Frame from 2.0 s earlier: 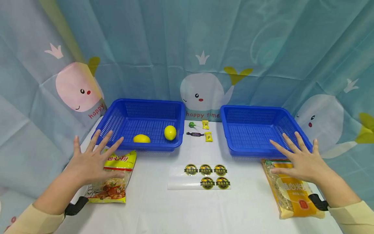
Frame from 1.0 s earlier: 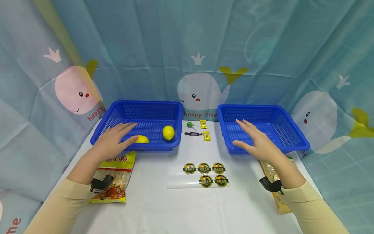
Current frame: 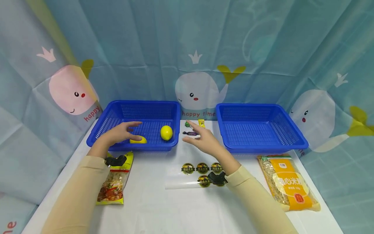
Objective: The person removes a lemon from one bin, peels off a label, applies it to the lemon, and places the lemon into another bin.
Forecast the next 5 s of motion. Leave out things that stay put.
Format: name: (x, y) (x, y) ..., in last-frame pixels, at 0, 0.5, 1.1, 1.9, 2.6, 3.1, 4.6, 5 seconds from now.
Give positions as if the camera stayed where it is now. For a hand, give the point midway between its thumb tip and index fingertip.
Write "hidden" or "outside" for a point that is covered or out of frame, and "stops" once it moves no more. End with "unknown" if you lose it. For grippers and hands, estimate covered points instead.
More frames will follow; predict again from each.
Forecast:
yellow lemon: (138, 140) (138, 140) (138, 137) (146, 134) (171, 147) (183, 149) (199, 150) (200, 147)
left hand: (137, 131) (137, 136) (136, 136) (146, 129) (169, 144) (179, 147) (193, 149) (192, 146)
right hand: (180, 129) (167, 136) (167, 137) (168, 139) (173, 145) (184, 150) (200, 149) (199, 147)

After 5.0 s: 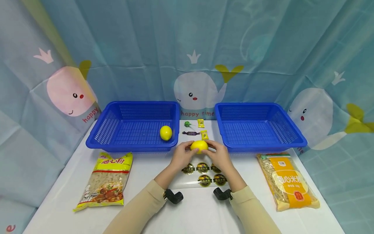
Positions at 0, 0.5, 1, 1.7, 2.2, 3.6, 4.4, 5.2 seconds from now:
left hand: (192, 146) (192, 146) (191, 145) (188, 146) (184, 157) (186, 165) stops
right hand: (199, 146) (199, 146) (199, 146) (201, 146) (203, 156) (196, 165) (197, 168) (200, 152)

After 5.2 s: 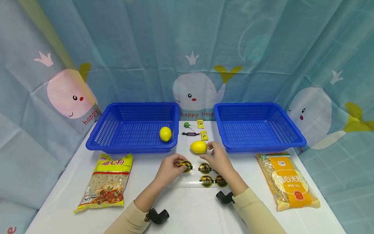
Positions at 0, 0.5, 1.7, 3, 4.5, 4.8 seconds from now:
yellow lemon: (198, 148) (199, 148) (198, 161) stops
round black and gold sticker: (186, 166) (185, 165) (189, 162) (193, 160) (195, 160) (196, 160)
left hand: (183, 166) (182, 165) (185, 161) (187, 161) (190, 161) (191, 161)
right hand: (199, 153) (197, 148) (193, 157) stops

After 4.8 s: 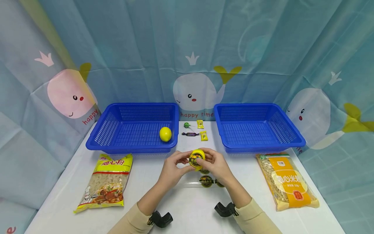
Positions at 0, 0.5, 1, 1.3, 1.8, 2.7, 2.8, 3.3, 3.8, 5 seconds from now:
left hand: (191, 161) (192, 161) (193, 162) (193, 163) (191, 160) (186, 157) (186, 156) (186, 155) (185, 152) (193, 157)

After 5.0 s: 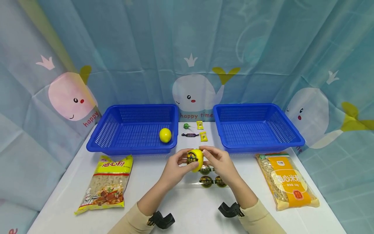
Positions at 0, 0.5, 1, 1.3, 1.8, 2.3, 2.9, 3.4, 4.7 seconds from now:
yellow lemon: (195, 160) (197, 164) (193, 162) (193, 161) (204, 151) (221, 138) (231, 141) (245, 142) (245, 142)
round black and gold sticker: (192, 159) (194, 158) (189, 160) (193, 159) (202, 148) (223, 136) hidden hidden hidden
left hand: (192, 157) (193, 160) (193, 160) (195, 160) (204, 150) (223, 137) (233, 134) (226, 138) (172, 130)
right hand: (198, 151) (226, 139) (275, 127) (297, 129) (299, 136) (298, 137) (298, 137) (299, 137) (241, 127)

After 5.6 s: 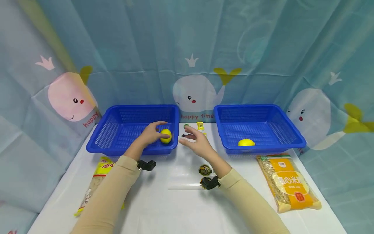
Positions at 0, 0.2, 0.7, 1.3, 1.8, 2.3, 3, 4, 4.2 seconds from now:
yellow lemon: (166, 136) (166, 136) (166, 136) (162, 131) (168, 132) (179, 140) (194, 151) (198, 151) (198, 150)
left hand: (163, 129) (164, 131) (163, 135) (160, 129) (164, 129) (171, 137) (184, 153) (190, 151) (189, 150)
right hand: (178, 133) (172, 135) (170, 138) (171, 138) (172, 138) (179, 141) (194, 150) (198, 150) (198, 149)

